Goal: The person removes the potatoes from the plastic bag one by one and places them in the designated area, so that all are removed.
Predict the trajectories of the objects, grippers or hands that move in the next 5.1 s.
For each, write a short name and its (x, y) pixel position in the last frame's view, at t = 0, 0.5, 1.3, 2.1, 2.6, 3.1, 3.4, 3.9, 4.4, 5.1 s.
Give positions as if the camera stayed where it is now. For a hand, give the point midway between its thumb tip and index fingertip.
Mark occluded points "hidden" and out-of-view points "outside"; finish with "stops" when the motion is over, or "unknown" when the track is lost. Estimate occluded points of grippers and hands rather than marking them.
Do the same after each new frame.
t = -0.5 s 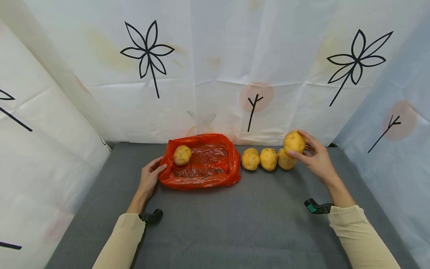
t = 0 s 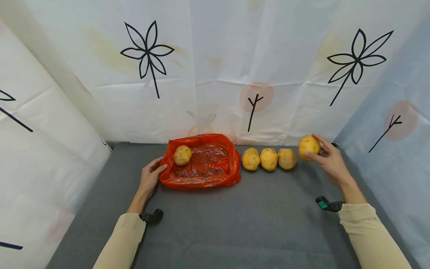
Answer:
yellow potato: (309, 147) (309, 155) (306, 160) stops
right hand: (309, 142) (308, 149) (304, 154) (305, 152) (308, 148) (308, 146) (303, 144) (288, 138) (272, 137) (244, 139)

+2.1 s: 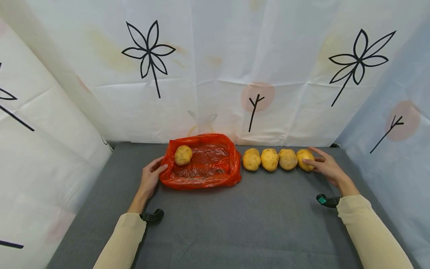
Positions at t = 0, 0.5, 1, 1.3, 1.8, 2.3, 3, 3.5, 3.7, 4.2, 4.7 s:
right hand: (306, 153) (309, 149) (309, 146) (304, 144) (289, 139) (273, 137) (245, 139) (222, 139) (213, 140) (195, 145) (184, 149)

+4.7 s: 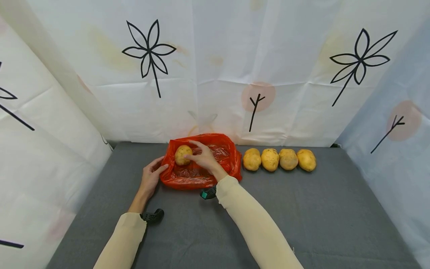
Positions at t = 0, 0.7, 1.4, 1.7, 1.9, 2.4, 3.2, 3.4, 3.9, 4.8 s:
brownish yellow potato: (183, 155) (183, 155) (183, 154) (189, 153) (193, 152) (200, 148) (213, 144) (217, 145) (222, 144) (234, 143)
right hand: (184, 149) (178, 151) (179, 153) (184, 152) (187, 151) (195, 147) (211, 144) (214, 144) (221, 144) (234, 143)

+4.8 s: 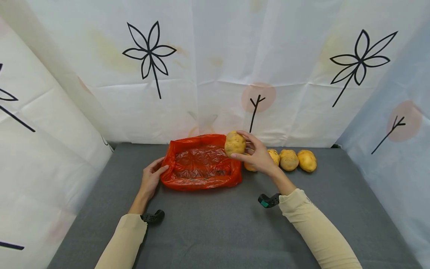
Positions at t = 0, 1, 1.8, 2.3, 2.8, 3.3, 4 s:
brownish yellow potato: (234, 144) (271, 145) (306, 146) (327, 149) (331, 161) (326, 162) (325, 162)
right hand: (235, 143) (271, 143) (308, 143) (330, 146) (332, 156) (328, 156) (325, 154)

